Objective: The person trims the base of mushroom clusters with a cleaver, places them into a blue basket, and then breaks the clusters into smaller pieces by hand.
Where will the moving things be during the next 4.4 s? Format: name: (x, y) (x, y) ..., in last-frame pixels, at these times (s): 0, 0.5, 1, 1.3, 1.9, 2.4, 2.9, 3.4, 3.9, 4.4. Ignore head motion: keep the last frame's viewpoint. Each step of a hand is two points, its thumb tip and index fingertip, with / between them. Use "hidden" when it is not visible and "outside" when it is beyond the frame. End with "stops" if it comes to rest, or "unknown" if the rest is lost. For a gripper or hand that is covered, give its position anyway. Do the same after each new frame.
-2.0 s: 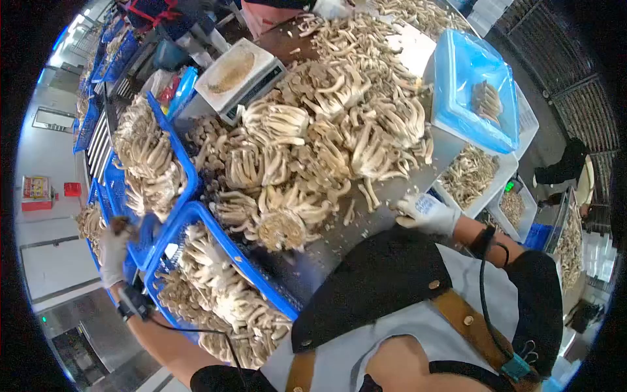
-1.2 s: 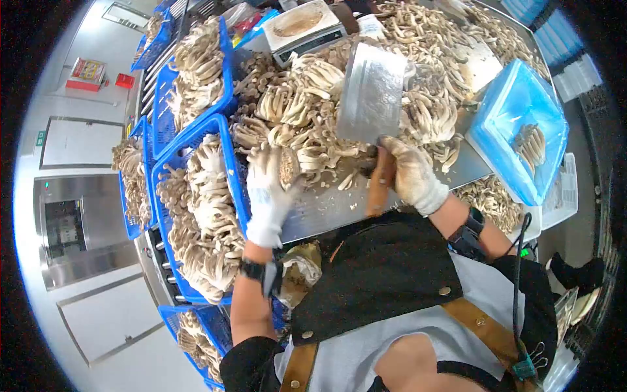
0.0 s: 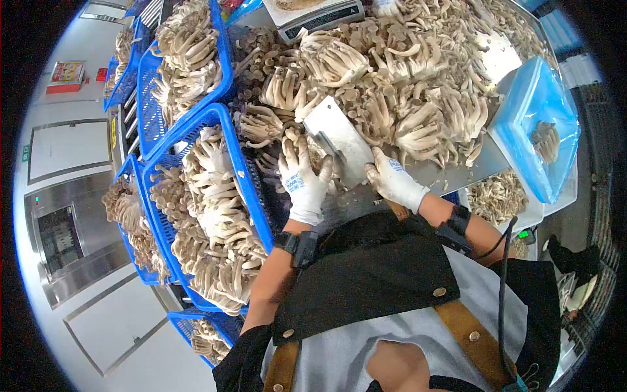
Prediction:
cleaver with wooden handle: (345, 145) (337, 151) (313, 139) (315, 140) (315, 140) (319, 146) (317, 131) (277, 158) (282, 152) (291, 172)
mushroom cluster base with brown crust: (315, 157) (307, 157) (300, 150) (309, 155) (298, 151) (298, 152) (299, 180) (292, 183) (289, 182) (286, 190)
left hand: (327, 160)/(300, 139) (317, 156)/(293, 142) (306, 145)/(280, 136) (296, 146)/(272, 138) (320, 148)/(282, 139) (312, 151)/(283, 142) (319, 194)/(303, 171) (316, 197)/(296, 176) (310, 196)/(288, 176) (305, 195)/(272, 185)
right hand: (369, 170)/(372, 157) (359, 178)/(361, 167) (330, 174)/(335, 162) (332, 172)/(335, 165) (329, 176)/(331, 161) (332, 177)/(335, 167) (364, 135)/(359, 121) (304, 139)/(298, 132) (304, 139)/(298, 132) (307, 172)/(300, 158)

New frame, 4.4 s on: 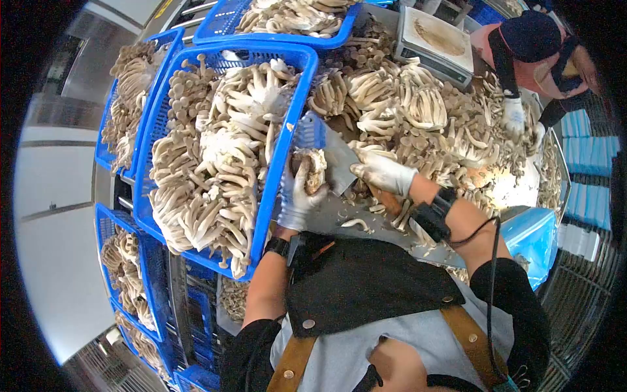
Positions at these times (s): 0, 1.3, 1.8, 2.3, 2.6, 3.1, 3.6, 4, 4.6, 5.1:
cleaver with wooden handle: (335, 160) (350, 160) (351, 150) (352, 147) (350, 153) (353, 156) (357, 115) (195, 307) (358, 153) (335, 220)
mushroom cluster base with brown crust: (312, 171) (331, 155) (332, 138) (333, 141) (333, 134) (342, 135) (352, 151) (194, 319) hidden hidden
left hand: (324, 186)/(305, 157) (346, 180)/(313, 136) (346, 153)/(316, 123) (313, 127)/(306, 108) (295, 128)/(303, 113) (317, 125)/(309, 111) (370, 199)/(306, 154) (211, 308)/(177, 327) (279, 272)/(273, 263) (296, 200)/(285, 190)
right hand: (352, 171)/(349, 154) (359, 182)/(356, 173) (358, 172)/(356, 158) (360, 166)/(355, 154) (354, 166)/(352, 154) (363, 168)/(361, 156) (365, 210)/(366, 173) (232, 317)/(224, 308) (384, 202)/(388, 171) (363, 235)/(361, 225)

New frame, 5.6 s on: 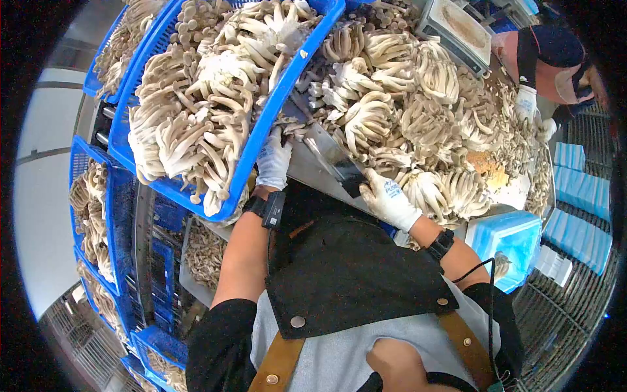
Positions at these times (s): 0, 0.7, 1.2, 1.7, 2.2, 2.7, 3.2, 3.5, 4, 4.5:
cleaver with wooden handle: (335, 164) (317, 154) (335, 153) (334, 147) (346, 163) (368, 199) (406, 238) hidden hidden hidden
fan-shaped mushroom cluster: (425, 194) (425, 194) (425, 194) (425, 194) (425, 194) (425, 194) (427, 193) (438, 219) hidden hidden
left hand: (292, 140)/(281, 127) (290, 152)/(281, 142) (295, 124)/(290, 110) (293, 122)/(288, 108) (279, 205)/(275, 192) (263, 218)/(262, 213) (427, 194)/(425, 176) (448, 227)/(448, 207) (458, 289)/(462, 277) (459, 256)/(457, 243)
right hand: (364, 186)/(364, 177) (340, 176)/(341, 164) (358, 183)/(360, 165) (357, 180)/(361, 172) (368, 194)/(369, 179) (390, 229)/(389, 215) (411, 270)/(414, 254) (409, 257)/(415, 252) (405, 235)/(410, 229) (431, 211)/(435, 203)

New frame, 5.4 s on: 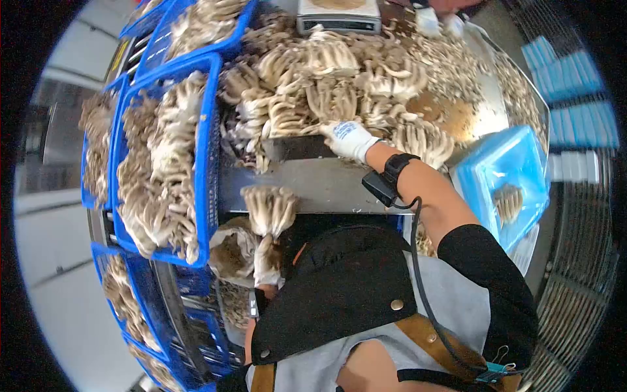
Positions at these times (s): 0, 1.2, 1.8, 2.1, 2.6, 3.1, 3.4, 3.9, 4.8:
cleaver with wooden handle: (302, 148) (310, 203) (308, 181) (320, 193) (343, 206) (339, 208) (350, 196) (355, 204) (365, 219)
fan-shaped mushroom cluster: (268, 210) (311, 170) (314, 152) (343, 168) stops
small white mushroom base piece: hidden hidden (293, 204) (306, 209) hidden hidden hidden hidden hidden
left hand: (269, 238)/(269, 230) (301, 173)/(283, 157) (280, 179)/(260, 166) (305, 219)/(299, 198) (252, 274)/(241, 268) (307, 185)/(292, 157) (298, 180)/(296, 173) (459, 238)/(467, 228) (372, 130)/(382, 112)
right hand: (328, 142)/(324, 133) (349, 209)/(345, 203) (334, 184)/(329, 178) (351, 203)/(347, 193) (376, 219)/(371, 209) (371, 216)/(366, 208) (381, 204)/(377, 198) (397, 215)/(395, 207) (396, 237)/(392, 231)

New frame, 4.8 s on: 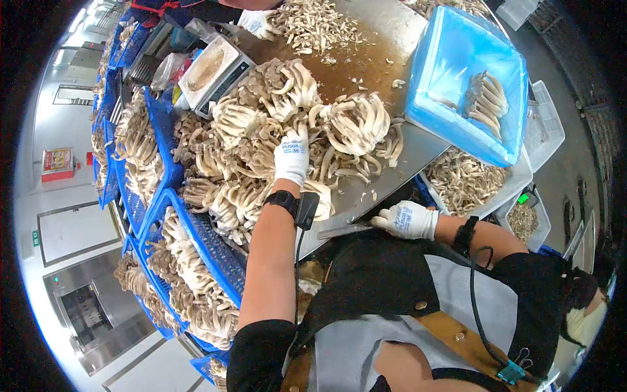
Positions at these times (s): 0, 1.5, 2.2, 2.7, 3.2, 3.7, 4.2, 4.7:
cleaver with wooden handle: (348, 230) (349, 171) (286, 248) (290, 248) (309, 233) (325, 222) (323, 218) (321, 213)
small narrow mushroom cluster: hidden (271, 197) (281, 235) (282, 230) (284, 222) stops
left hand: (306, 150)/(300, 130) (257, 218)/(261, 208) (285, 259)/(285, 254) (296, 250)/(282, 251) (294, 309)/(292, 308) (299, 156)/(293, 155) (300, 138)/(298, 141) (294, 147)/(292, 152)
right hand: (388, 225)/(381, 223) (392, 191)/(383, 174) (311, 243)/(298, 238) (309, 241)/(300, 237) (329, 228)/(324, 225) (351, 223)/(340, 221) (351, 212)/(341, 212) (351, 210)/(340, 206)

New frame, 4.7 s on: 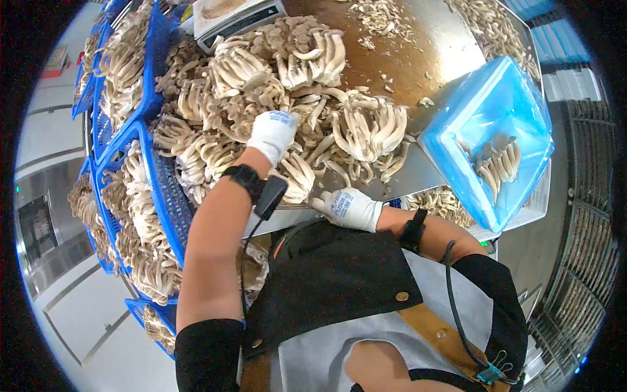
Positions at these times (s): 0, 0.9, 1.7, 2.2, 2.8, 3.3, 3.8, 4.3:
cleaver with wooden handle: (296, 205) (356, 204) (357, 210) (374, 168) (335, 185) (363, 220) (420, 162) (399, 98)
large mushroom cluster: (369, 128) (369, 128) (369, 128) (369, 128) (369, 128) (369, 128) (375, 108) (356, 96)
left hand: (292, 123)/(287, 126) (322, 114)/(323, 111) (330, 112)/(327, 111) (262, 192)/(263, 180) (247, 281)/(242, 279) (281, 210)/(280, 184) (358, 133)/(357, 94) (353, 100)/(346, 83)
right hand: (328, 213)/(319, 205) (391, 219)/(387, 207) (388, 227)/(384, 216) (402, 190)/(402, 181) (363, 212)/(361, 195) (378, 254)/(383, 241) (432, 203)/(436, 193) (421, 138)/(424, 124)

